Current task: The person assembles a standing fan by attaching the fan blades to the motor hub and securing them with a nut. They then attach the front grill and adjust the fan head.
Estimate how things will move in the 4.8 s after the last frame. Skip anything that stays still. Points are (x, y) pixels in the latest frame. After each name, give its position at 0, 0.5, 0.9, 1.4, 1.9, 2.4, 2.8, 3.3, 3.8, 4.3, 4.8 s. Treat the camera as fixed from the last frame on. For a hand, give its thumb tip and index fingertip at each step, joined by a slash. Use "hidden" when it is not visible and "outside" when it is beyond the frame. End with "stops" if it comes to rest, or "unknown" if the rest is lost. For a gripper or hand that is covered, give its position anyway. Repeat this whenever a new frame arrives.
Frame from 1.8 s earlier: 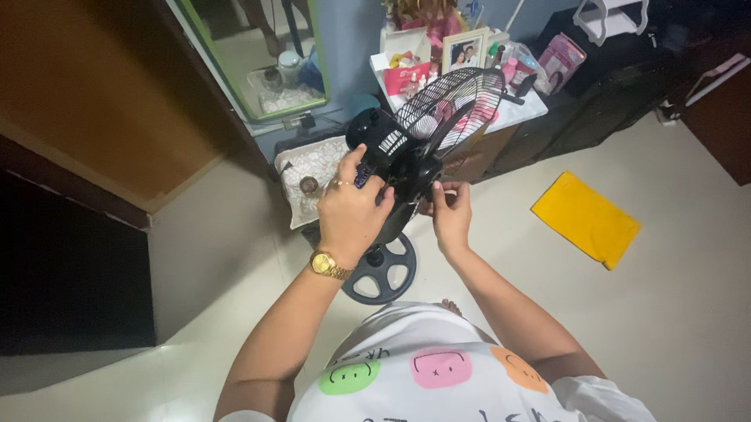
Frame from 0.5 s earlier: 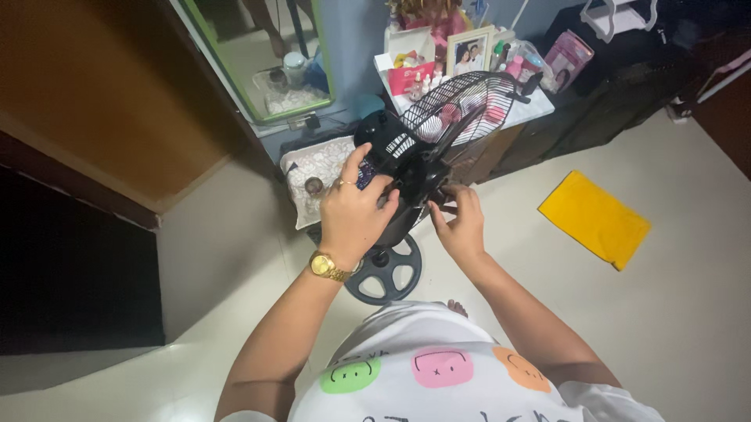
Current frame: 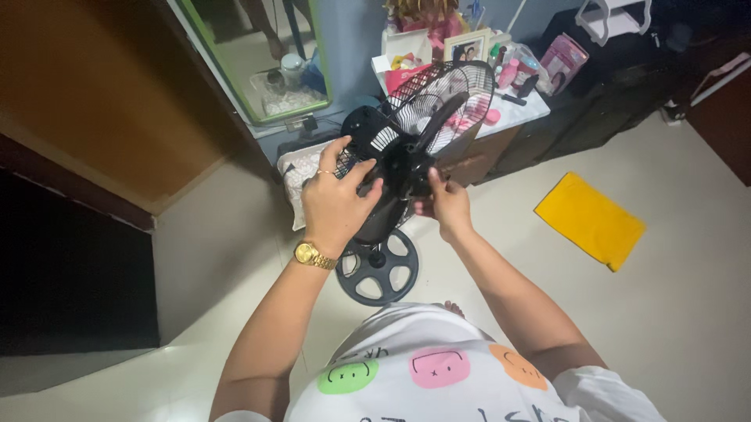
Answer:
right hand: (434, 171)/(428, 189) (439, 177)/(434, 185) (432, 198)/(437, 183) (442, 208)/(437, 191) (437, 198)/(438, 180) (426, 200)/(434, 180) (419, 196)/(429, 180) (427, 185)/(428, 186) (418, 196)/(429, 177) (434, 187)/(436, 189) (423, 204)/(424, 188)

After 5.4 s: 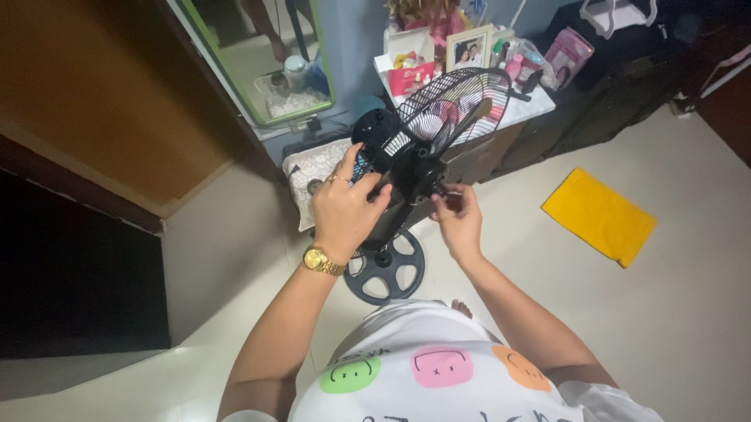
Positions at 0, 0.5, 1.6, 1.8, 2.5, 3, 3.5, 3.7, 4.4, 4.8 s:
right hand: (434, 198)/(443, 189) (450, 196)/(454, 190) (431, 211)/(461, 183) (446, 194)/(455, 186) (444, 193)/(456, 181) (429, 206)/(461, 177) (438, 186)/(451, 175) (428, 208)/(460, 175) (433, 194)/(452, 181) (429, 197)/(443, 181)

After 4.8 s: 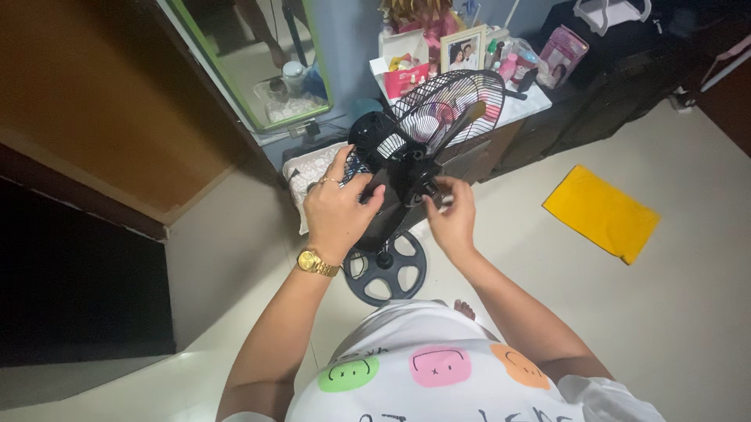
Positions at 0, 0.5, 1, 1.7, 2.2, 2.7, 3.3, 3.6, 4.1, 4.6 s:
right hand: (425, 198)/(439, 182) (440, 185)/(441, 191) (422, 197)/(433, 186) (440, 181)/(427, 195) (435, 180)/(430, 202) stops

